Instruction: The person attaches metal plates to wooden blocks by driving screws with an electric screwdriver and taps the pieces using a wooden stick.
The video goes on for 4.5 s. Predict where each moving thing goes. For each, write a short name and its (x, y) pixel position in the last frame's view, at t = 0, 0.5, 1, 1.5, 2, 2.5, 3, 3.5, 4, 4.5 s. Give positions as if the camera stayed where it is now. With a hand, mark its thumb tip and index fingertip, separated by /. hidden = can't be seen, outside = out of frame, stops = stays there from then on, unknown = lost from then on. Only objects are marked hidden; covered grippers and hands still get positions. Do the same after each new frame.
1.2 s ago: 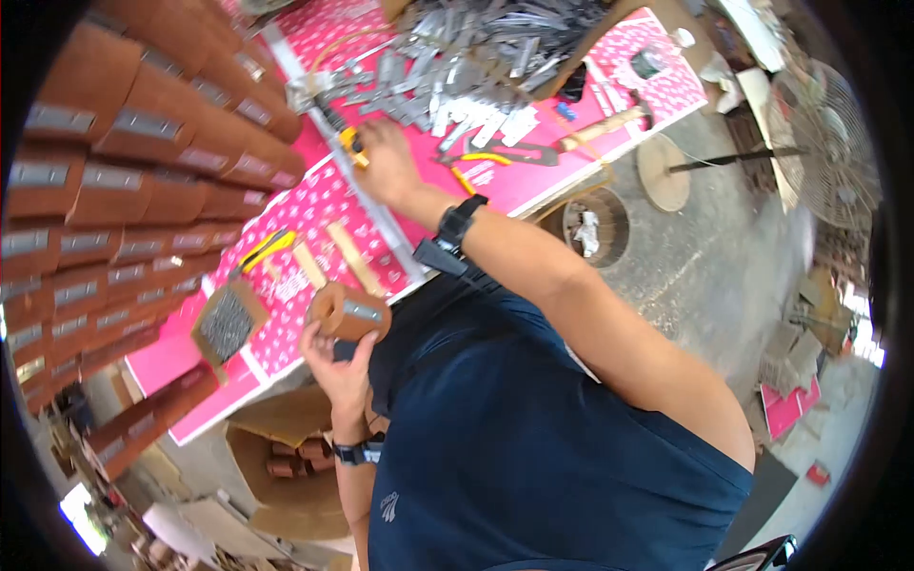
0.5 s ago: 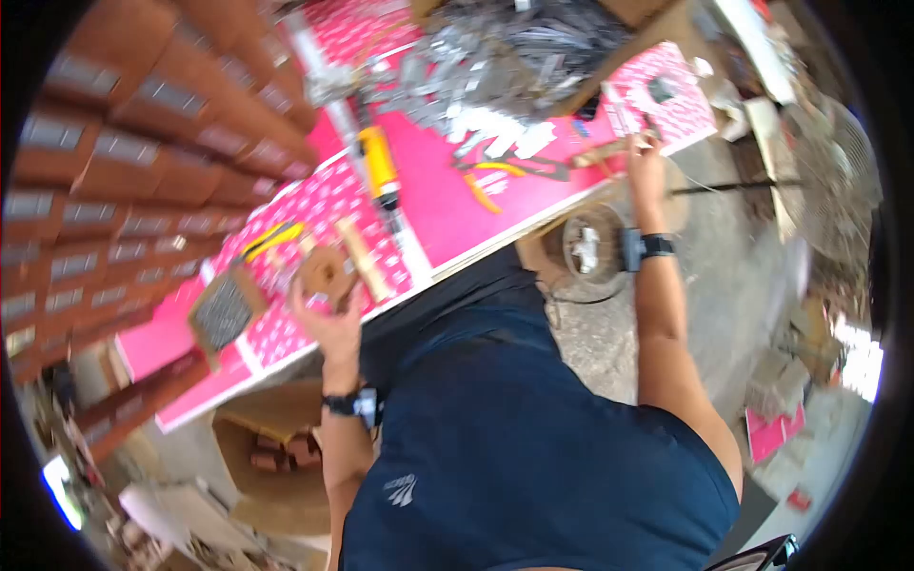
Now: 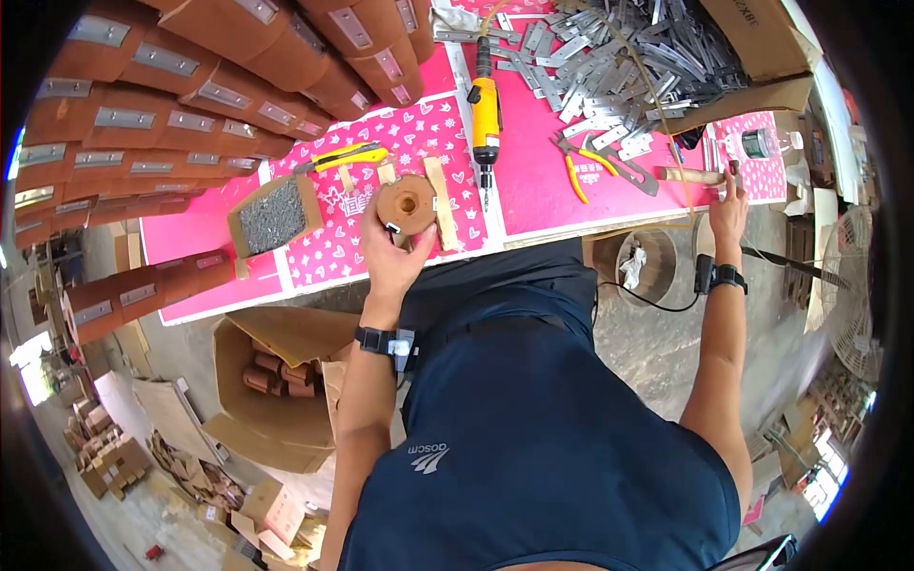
brown cylindrical wooden block with metal plates: (407, 207) (392, 208) (349, 214) (350, 223) stops
hammer with wooden stick handle: (698, 177) (709, 179) (751, 187) (416, 261) (344, 248) (304, 232) (315, 270) (443, 219) (778, 243) (729, 160)
left hand: (431, 221)/(381, 186) (421, 221)/(367, 196) (384, 213)/(322, 212) (380, 229)/(319, 219) (378, 231)/(320, 222) (372, 233)/(318, 226) (373, 232)/(318, 228) (374, 231)/(319, 223) (370, 232)/(320, 216) (349, 225)/(321, 206)
right hand: (719, 191)/(728, 166) (729, 194)/(734, 184) (743, 230)/(742, 228) (474, 316)/(469, 278) (426, 295)/(409, 252) (417, 302)/(410, 254) (419, 324)/(424, 288) (483, 277)/(487, 249) (734, 222)/(735, 221) (704, 186)/(718, 179)

